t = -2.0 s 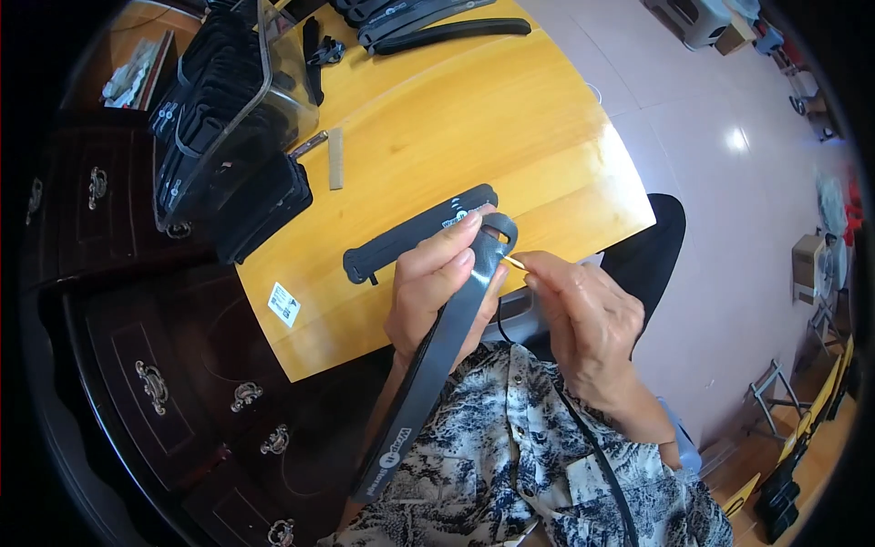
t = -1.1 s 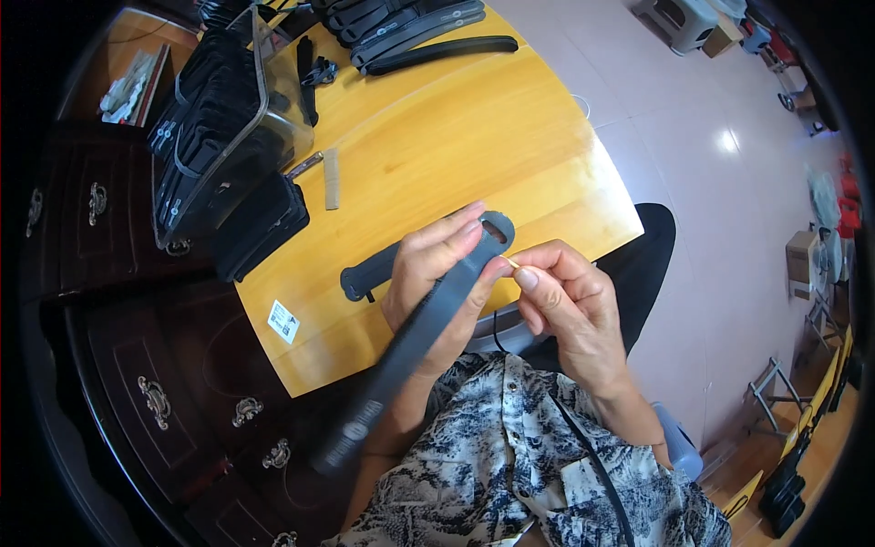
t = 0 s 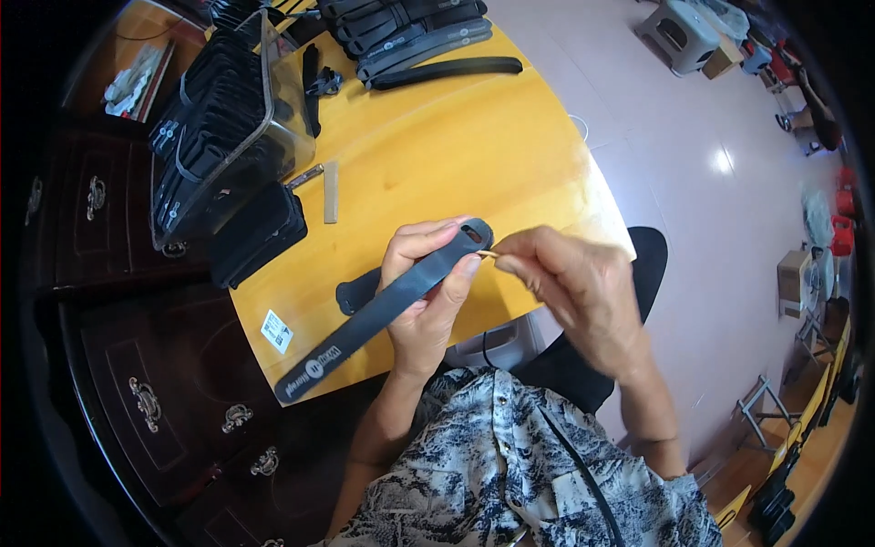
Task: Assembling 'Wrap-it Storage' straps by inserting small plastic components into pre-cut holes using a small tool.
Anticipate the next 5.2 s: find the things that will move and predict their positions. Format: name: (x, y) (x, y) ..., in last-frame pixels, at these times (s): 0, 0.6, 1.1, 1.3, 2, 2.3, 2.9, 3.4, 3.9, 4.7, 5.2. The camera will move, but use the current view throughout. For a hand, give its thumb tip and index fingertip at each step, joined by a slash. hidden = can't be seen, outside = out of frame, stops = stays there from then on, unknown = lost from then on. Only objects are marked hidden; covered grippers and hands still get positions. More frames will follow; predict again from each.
stack of gray hook-and-loop straps: (383, 310) (400, 331) (385, 303) (384, 316) (361, 344) (343, 376) (391, 323) (491, 329) (408, 315) (424, 178) (392, 179)
wooden toothpick: (489, 254) (516, 268) (490, 274) (500, 283) (470, 291) (425, 289) (492, 266) (553, 244) (523, 249) (521, 247) (526, 223)
left hand: (476, 261)/(454, 231) (495, 270)/(475, 240) (479, 272)/(455, 244) (486, 286)/(470, 258) (448, 296)/(417, 269) (411, 301)/(372, 286) (478, 269)/(453, 245) (553, 247)/(536, 227) (527, 265)/(506, 237) (514, 251)/(522, 237) (481, 238)/(489, 217)
right hand: (512, 268)/(518, 255) (530, 277)/(525, 265) (507, 290)/(511, 271) (523, 299)/(527, 284) (471, 305)/(471, 294) (429, 308)/(424, 290) (499, 277)/(502, 259) (557, 259)/(568, 245) (550, 266)/(545, 232) (536, 262)/(538, 247) (507, 255)/(506, 249)

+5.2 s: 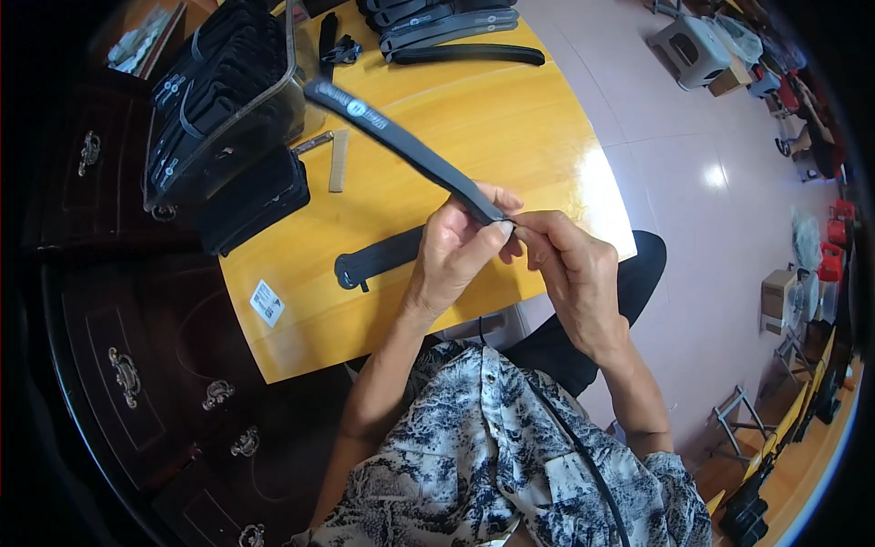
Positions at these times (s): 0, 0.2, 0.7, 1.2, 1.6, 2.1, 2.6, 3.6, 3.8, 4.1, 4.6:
stack of gray hook-and-loop straps: (413, 149) (425, 146) (378, 198) (370, 190) (356, 203) (383, 201) (412, 219) (495, 359) (363, 316) (391, 243) (408, 227)
gray hook-and-loop strap: hidden hidden hidden hidden hidden hidden hidden (670, 226) (764, 146) (688, 110) (518, 78)
wooden toothpick: (541, 209) (541, 202) (542, 187) (547, 201) stops
left hand: (500, 217)/(507, 197) (512, 229)/(514, 204) (452, 228)/(464, 196) (463, 253)/(471, 221) (461, 258)/(470, 231) (451, 282)/(468, 263) (458, 360)/(486, 341) (422, 429)/(419, 441) (387, 398)/(400, 413) (408, 330)/(429, 324) (425, 307)/(442, 303)
right hand: (525, 236)/(524, 230) (535, 230)/(536, 218) (555, 197)/(556, 187) (484, 266)/(483, 248) (476, 247)/(477, 247) (466, 311)/(489, 268) (470, 353)/(506, 361) (760, 180)/(758, 196) (783, 183)/(780, 199) (618, 115)/(617, 129) (460, 94)/(472, 107)

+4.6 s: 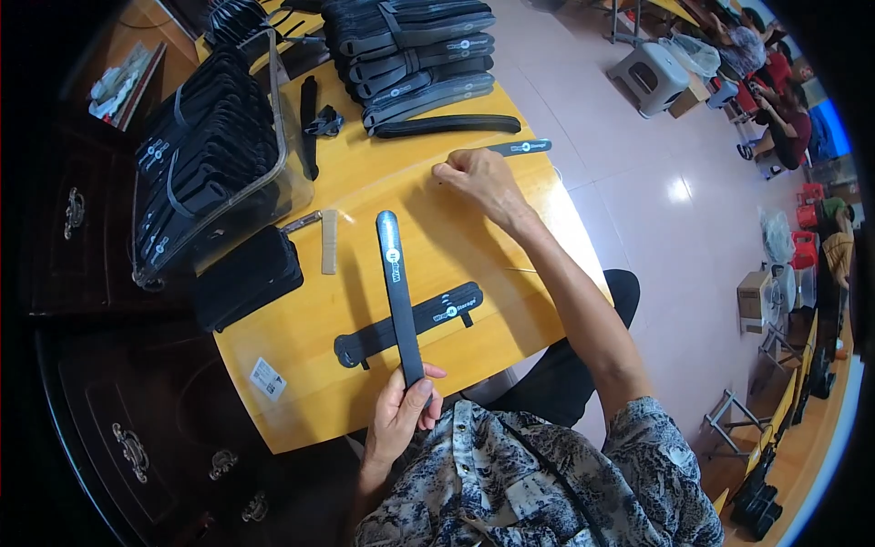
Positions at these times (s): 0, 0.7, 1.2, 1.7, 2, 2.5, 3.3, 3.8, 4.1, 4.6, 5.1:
stack of gray hook-and-loop straps: (401, 306) (402, 284) (388, 315) (377, 349) (397, 387) (409, 391) (404, 367) (399, 381) (396, 394) (392, 377) (391, 387)
gray hook-and-loop strap: (495, 150) (474, 158) stops
wooden toothpick: (521, 269) (521, 269) (520, 310) (517, 369) (505, 361) (507, 357) (508, 352) (508, 353) (493, 349) (502, 353) (492, 347)
left hand: (424, 380)/(438, 373) (408, 350)/(440, 345) (433, 365)/(461, 345) (456, 355)/(465, 324) (481, 358)/(469, 325) (483, 355)/(466, 325) (479, 349)/(474, 323) (483, 356)/(473, 329) (476, 354)/(468, 327) (488, 355)/(468, 327) (484, 349)/(466, 333)
right hand: (441, 169)/(451, 179) (493, 131)/(496, 126) (532, 281)/(536, 270) (524, 373)/(531, 359) (515, 369)/(518, 357) (517, 367)/(517, 355) (522, 361)/(514, 343) (522, 361)/(511, 351) (515, 366)/(508, 351) (506, 363)/(511, 351) (501, 355)/(502, 348)

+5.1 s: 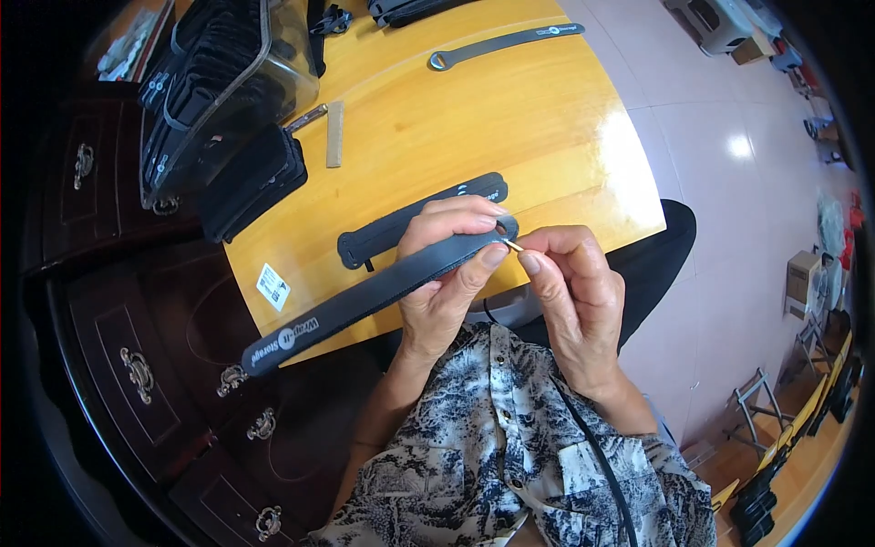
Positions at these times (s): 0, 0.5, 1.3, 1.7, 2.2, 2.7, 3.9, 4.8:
stack of gray hook-and-loop straps: (383, 287) (393, 330) (417, 342) (388, 326) (348, 182) (370, 179) (391, 156) (366, 164)
wooden toothpick: (514, 245) (515, 248) (500, 231) (494, 216) hidden hidden hidden (569, 168)
left hand: (505, 249)/(481, 223) (504, 251)/(481, 235) (493, 239)/(482, 227) (494, 240)/(470, 223) (487, 215)/(472, 202) (484, 234)/(497, 210) (449, 244)/(480, 216) (448, 240)/(454, 210)
right hand: (527, 259)/(529, 250) (523, 263)/(520, 251) (525, 249)/(514, 226) (501, 234)/(509, 217) (520, 251)/(500, 204) (512, 255)/(510, 232) (486, 256)/(481, 244) (469, 262)/(480, 244)

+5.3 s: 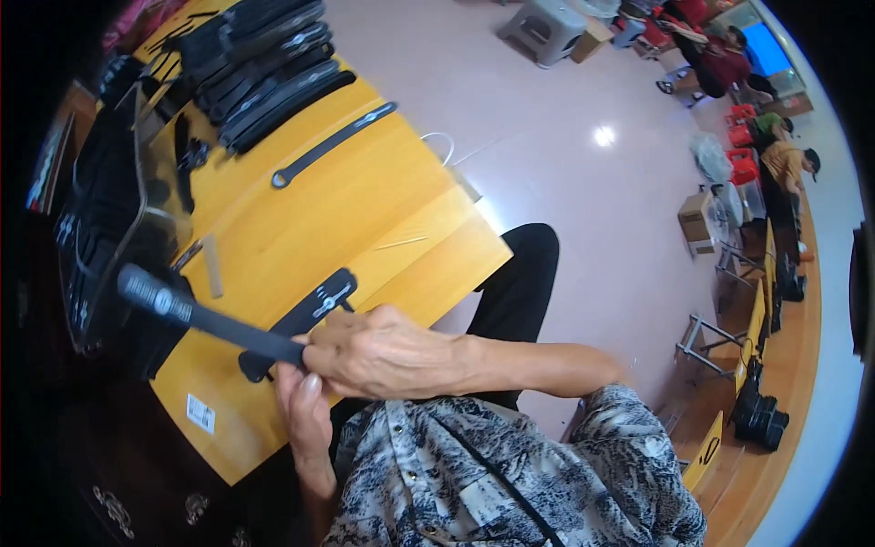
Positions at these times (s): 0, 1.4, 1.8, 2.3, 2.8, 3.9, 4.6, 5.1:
stack of gray hook-and-loop straps: (230, 328) (222, 314) (351, 332) (275, 338) (266, 335) (232, 256) stops
gray hook-and-loop strap: hidden hidden (377, 177) (556, 70) (364, 148) (358, 136) (578, 51) (399, 139)
left hand: (314, 374)/(301, 332) (296, 393)/(308, 369) (359, 446)/(369, 459) (315, 435)/(335, 446) (303, 418)/(324, 429) (238, 289)/(236, 291) (357, 156)/(354, 120) (316, 175)/(313, 142)
right hand: (330, 374)/(334, 357) (309, 408)/(289, 375) (396, 71)/(391, 84) (577, 59)/(575, 56) (331, 196)/(335, 192) (345, 197)/(338, 185) (611, 54)/(600, 56) (351, 175)/(356, 169)

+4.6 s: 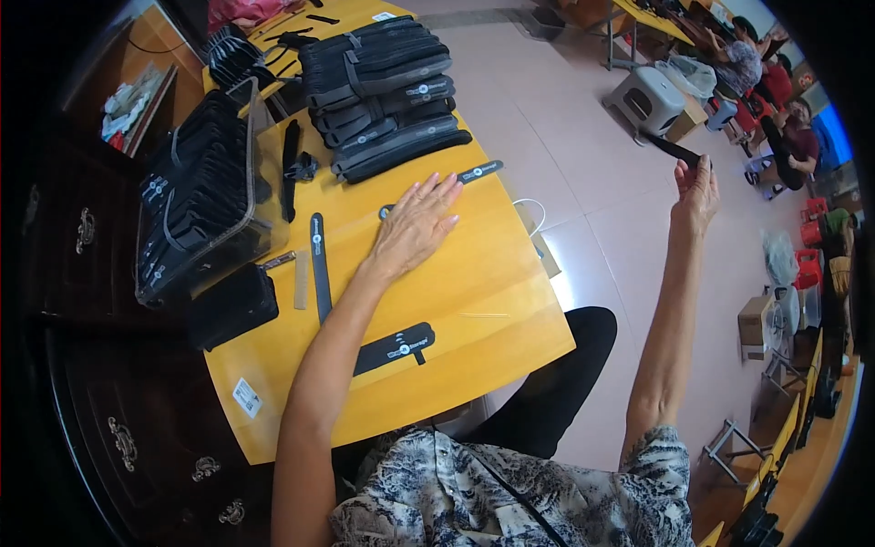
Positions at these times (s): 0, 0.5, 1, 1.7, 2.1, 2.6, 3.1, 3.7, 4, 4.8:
stack of gray hook-and-loop straps: (321, 276) (321, 276) (321, 276) (324, 291) (298, 274) (310, 320) (320, 377) (319, 397) (312, 394) (306, 387)
gray hook-and-loop strap: (673, 148) (496, 216) (474, 225) (447, 233) stops
wooden toothpick: (487, 315) hidden hidden (472, 309) (479, 319) (440, 386) (425, 417) (424, 405) (417, 401) (414, 401)
left hand: (453, 217)/(456, 180) (413, 230)/(416, 197) (324, 318)/(306, 317) (327, 306)/(330, 320) (305, 299)/(306, 304) (315, 358)/(359, 340) (378, 407)/(390, 372) (388, 395)/(393, 371) (382, 391)/(386, 369) (369, 393)/(379, 371)
right hand: (702, 157)/(692, 157) (446, 238)/(452, 233) (410, 232)/(420, 228) (483, 316)/(488, 303) (487, 321)/(493, 317) (447, 394)/(449, 384) (441, 422)/(439, 411) (442, 416)/(441, 401) (434, 413)/(433, 399) (433, 413)/(427, 398)

